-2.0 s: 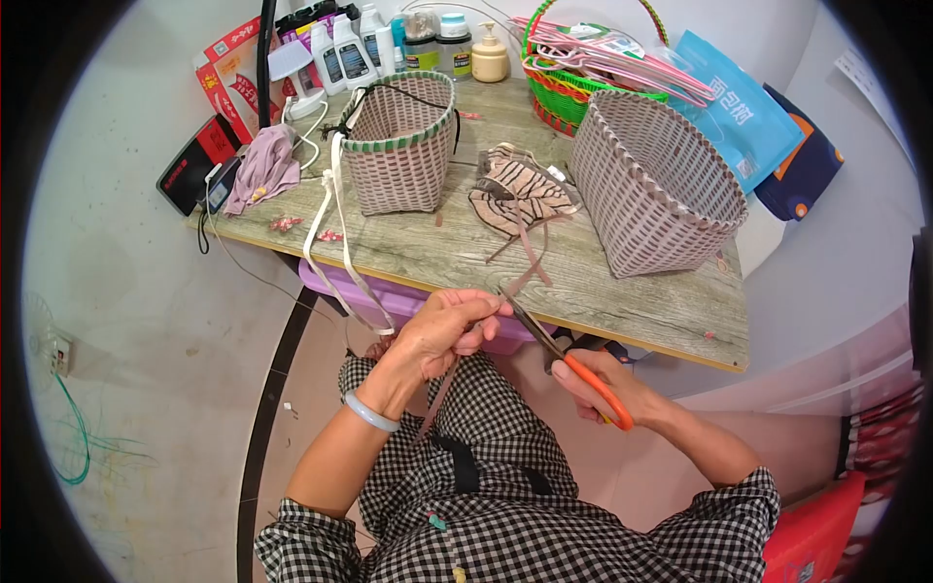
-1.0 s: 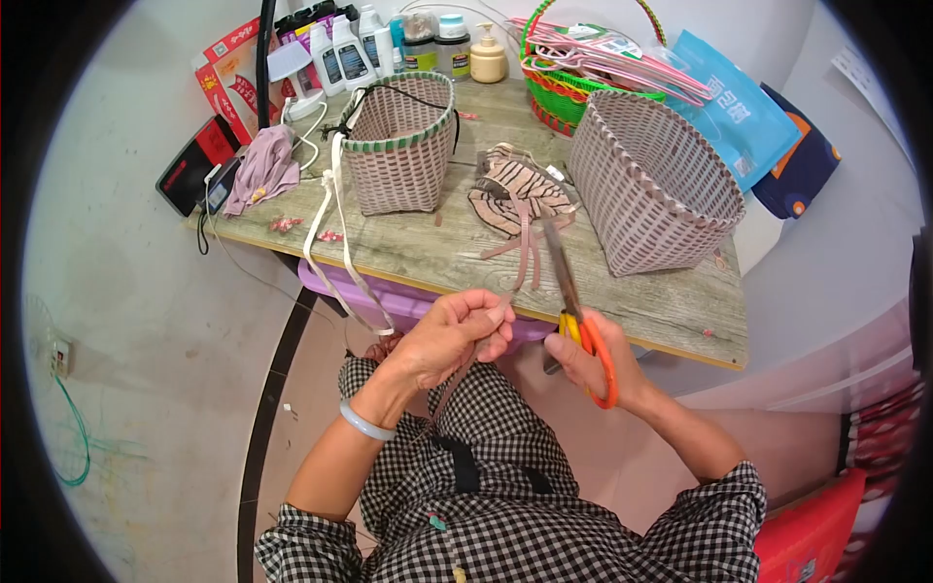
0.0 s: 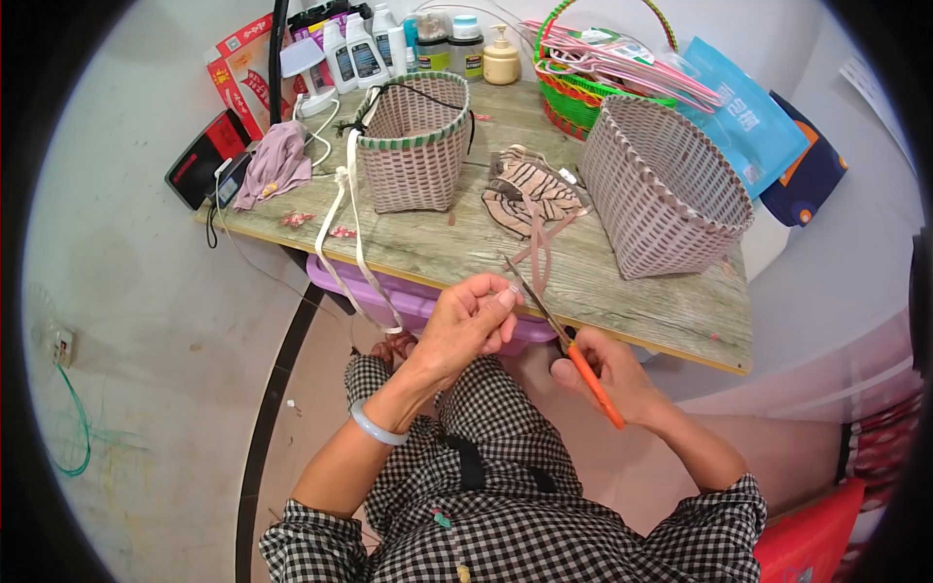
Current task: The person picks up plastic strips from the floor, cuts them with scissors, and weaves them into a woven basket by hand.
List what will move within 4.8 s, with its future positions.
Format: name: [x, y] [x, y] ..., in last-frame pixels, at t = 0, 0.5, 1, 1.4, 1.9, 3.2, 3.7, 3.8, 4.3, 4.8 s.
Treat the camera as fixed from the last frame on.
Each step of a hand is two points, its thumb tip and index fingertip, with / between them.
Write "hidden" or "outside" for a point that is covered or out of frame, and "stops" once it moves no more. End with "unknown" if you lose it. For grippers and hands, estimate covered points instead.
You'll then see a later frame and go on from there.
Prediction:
scissors with orange and yellow handles: [564, 340] [601, 316] [606, 292] [607, 290] [609, 290] [580, 300] [580, 301] [582, 302] [595, 312] [605, 314]
long brown plastic strip: [455, 372] [423, 368] [321, 445] [340, 461] hidden hidden hidden hidden hidden hidden
left hand: [512, 289]/[522, 302] [466, 297]/[480, 291] [273, 413]/[277, 407] [258, 455]/[246, 439] [519, 302]/[532, 280] [549, 229]/[552, 231] [551, 229]/[555, 232] [547, 229]/[553, 230] [537, 246]/[538, 252] [544, 248]/[540, 258]
right hand: [556, 368]/[583, 369] [588, 337]/[626, 349] [605, 312]/[639, 310] [608, 311]/[639, 310] [611, 311]/[641, 307] [567, 325]/[584, 330] [569, 321]/[582, 337] [574, 319]/[583, 337] [594, 334]/[601, 343] [597, 337]/[621, 345]

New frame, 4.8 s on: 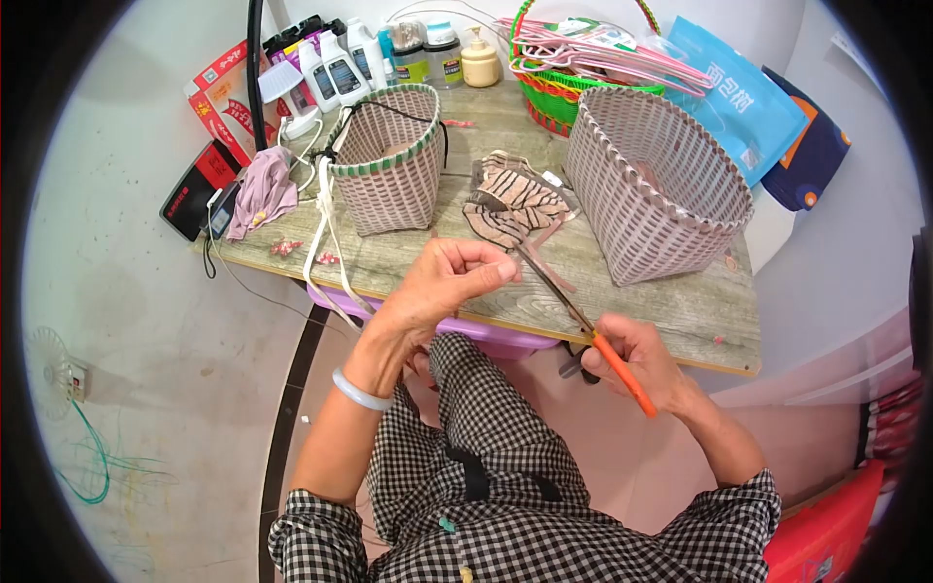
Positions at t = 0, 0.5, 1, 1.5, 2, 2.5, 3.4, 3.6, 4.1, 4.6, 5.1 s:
scissors with orange and yellow handles: [589, 331] [630, 321] [614, 325] [593, 337] [587, 326] [574, 320] [600, 325] [601, 329] [598, 332] [585, 330] [569, 334]
short brown plastic strip: [503, 265] [481, 269] [503, 267] [493, 278] [484, 276] [496, 280] [472, 279] [479, 278] [433, 239] [459, 273] [478, 269]
short brown plastic strips: [542, 238] [542, 238] [542, 238] [542, 238] [542, 238] [542, 238] [542, 238] [525, 252] [508, 268] [504, 316] [505, 331]
left hand: [516, 268]/[515, 278] [539, 290]/[552, 277] [538, 260]/[540, 250] [519, 282]/[526, 269] [521, 267]/[528, 258] [530, 258]/[533, 255] [490, 278]/[474, 262] [495, 280]/[485, 267] [474, 255]/[470, 249] [503, 258]/[503, 261] [523, 267]/[520, 266]
right hand: [580, 358]/[609, 362] [629, 346]/[637, 351] [615, 350]/[619, 356] [585, 365]/[602, 360] [581, 350]/[601, 359] [560, 345]/[581, 354] [597, 338]/[606, 360] [599, 346]/[610, 365] [596, 356]/[603, 369] [571, 357]/[589, 362] [551, 361]/[584, 359]

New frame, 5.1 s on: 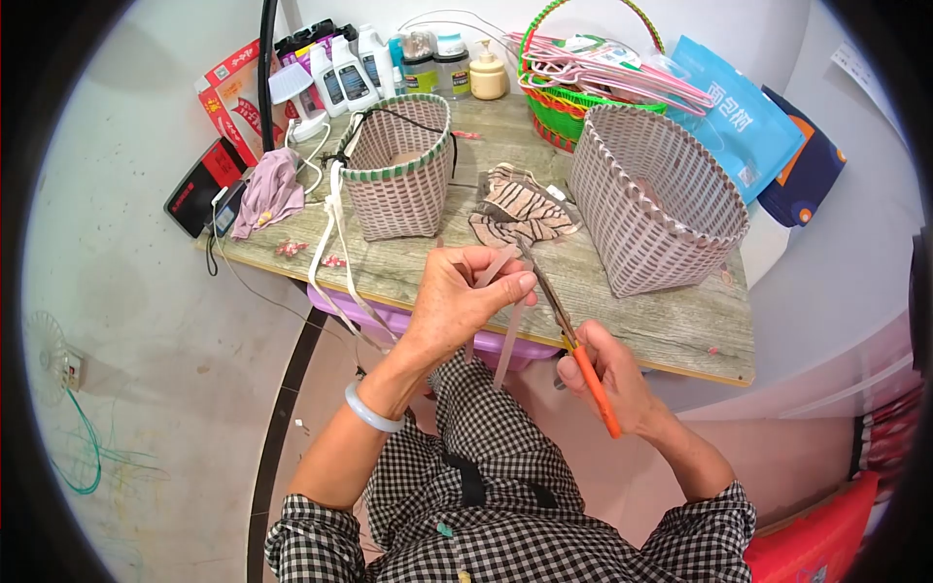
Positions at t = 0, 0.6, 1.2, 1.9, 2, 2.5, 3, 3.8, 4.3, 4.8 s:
scissors with orange and yellow handles: [571, 341] [573, 339] [582, 344] [593, 356] [593, 355] [582, 356] [582, 310] [557, 320] stops
small woven basket with green rim: [398, 172] [398, 172] [398, 172] [398, 172] [398, 172] [398, 172] [398, 172] [398, 172] [384, 158] [258, 263]
short brown plastic strip: [485, 277] [491, 279] [484, 281] [482, 291] [483, 290] [467, 298] [468, 293] [560, 223] [565, 248] [522, 270]
short brown plastic strips: [509, 338] [510, 344] [465, 342] [451, 347] [454, 347] [444, 357] [449, 294] [535, 231] [539, 248] [539, 248]
left hand: [531, 276]/[528, 274] [541, 280]/[535, 282] [527, 284]/[522, 292] [517, 318]/[506, 316] [521, 315]/[514, 313] [500, 318]/[494, 319] [450, 224]/[462, 239] [551, 178]/[518, 172] [425, 163]/[402, 150] [186, 293]/[187, 280]
right hand: [555, 366]/[585, 365] [556, 366]/[589, 365] [573, 369]/[599, 373] [586, 393]/[624, 373] [587, 389]/[628, 374] [575, 388]/[612, 382] [595, 347]/[613, 314] [570, 240]/[574, 229] [585, 242]/[575, 243] [536, 311]/[525, 318]

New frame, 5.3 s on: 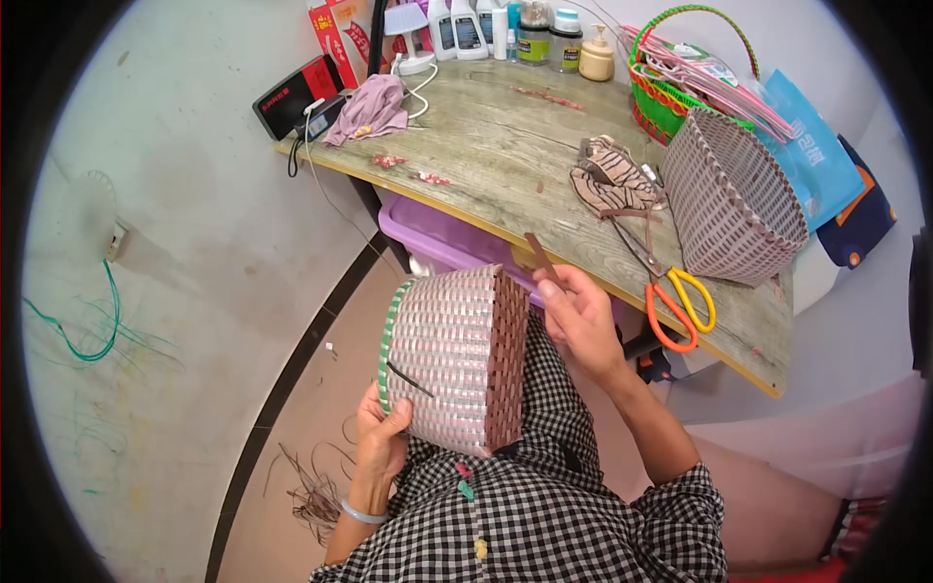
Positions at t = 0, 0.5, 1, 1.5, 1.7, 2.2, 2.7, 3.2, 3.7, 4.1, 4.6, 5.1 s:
small woven basket with green rim: [455, 359] [466, 374] [446, 347] [456, 342] [456, 340] [454, 339] [458, 337] [461, 342] [476, 343] [477, 335] [483, 343] [485, 336]
short brown plastic strip: [547, 262] [495, 318] [487, 338] [524, 366] [510, 346] [515, 361] [518, 370] [520, 376] [531, 373] [538, 360] [545, 361] [550, 332]
left hand: [409, 399]/[408, 371] [428, 410]/[428, 385] [411, 331]/[427, 326] [447, 359]/[449, 340] [445, 356]/[447, 337] [443, 355]/[446, 333] [450, 358]/[451, 336] [451, 361]/[452, 340] [467, 350]/[471, 334] [466, 339]/[470, 324] [474, 343]/[478, 328] [471, 357]/[477, 331]
right hand: [542, 287]/[533, 283] [491, 351]/[485, 320] [520, 334]/[504, 333] [556, 377]/[537, 379] [532, 352]/[523, 356] [533, 364]/[529, 374] [532, 371]/[531, 378] [525, 378]/[544, 398] [535, 376]/[562, 391] [542, 364]/[558, 381] [547, 362]/[564, 379] [554, 322]/[554, 336]

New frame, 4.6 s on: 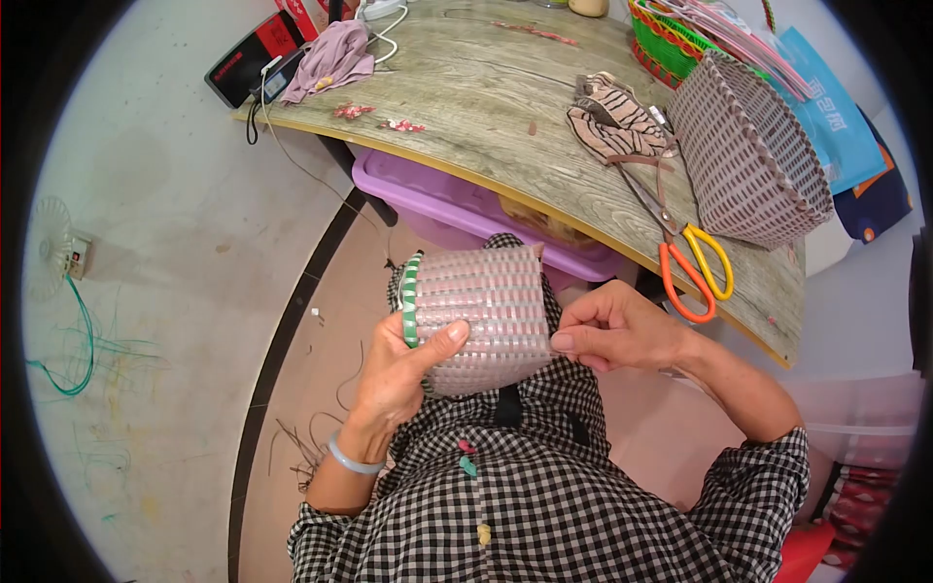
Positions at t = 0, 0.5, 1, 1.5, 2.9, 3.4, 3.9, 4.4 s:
small woven basket with green rim: [475, 319] [478, 309] [471, 336] [463, 331] [456, 324] [444, 296] [456, 289] [461, 281]
short brown plastic strip: [551, 344] [557, 311] [575, 357] [553, 285] [554, 282] [575, 254] [602, 259] [595, 244]
left hand: [465, 327]/[469, 305] [463, 343]/[468, 306] [435, 319]/[449, 290] [439, 317]/[449, 293] [442, 343]/[439, 292] [449, 343]/[442, 270] [450, 336]/[447, 261] [448, 318]/[446, 251]
right hand: [554, 347]/[574, 363] [562, 300]/[562, 315] [601, 357]/[575, 346] [569, 330]/[574, 322] [553, 315]/[549, 314] [566, 296]/[571, 298] [599, 315]/[602, 303] [617, 289]/[626, 269]

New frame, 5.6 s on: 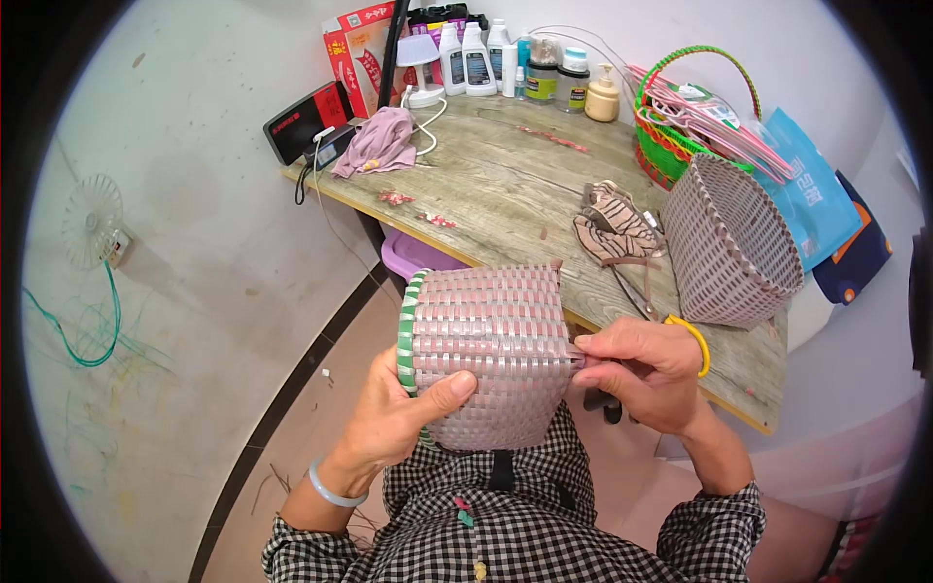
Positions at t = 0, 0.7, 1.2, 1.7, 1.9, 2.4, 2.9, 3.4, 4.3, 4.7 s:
small woven basket with green rim: [485, 354] [486, 360] [496, 366] [496, 373] [489, 371] [493, 377] [490, 375] [490, 372] [489, 390] [490, 403]
short brown plastic strip: [580, 357] [575, 373] [572, 404] [569, 405] [566, 395] [563, 408] [567, 389] [560, 372] [555, 387] [557, 401]
left hand: [472, 378]/[476, 340] [469, 394]/[477, 362] [482, 405]/[492, 384] [484, 404]/[493, 383] [476, 395]/[485, 373] [483, 405]/[492, 388] [477, 383]/[485, 362] [477, 378]/[482, 355] [472, 390]/[477, 368] [467, 399]/[477, 376]
right hand: [578, 382]/[583, 346] [592, 351]/[587, 373] [577, 395]/[593, 407] [566, 391]/[589, 407] [568, 373]/[585, 392] [563, 412]/[581, 414] [570, 366]/[576, 383] [555, 358]/[570, 372] [552, 401]/[557, 378] [561, 405]/[558, 395]

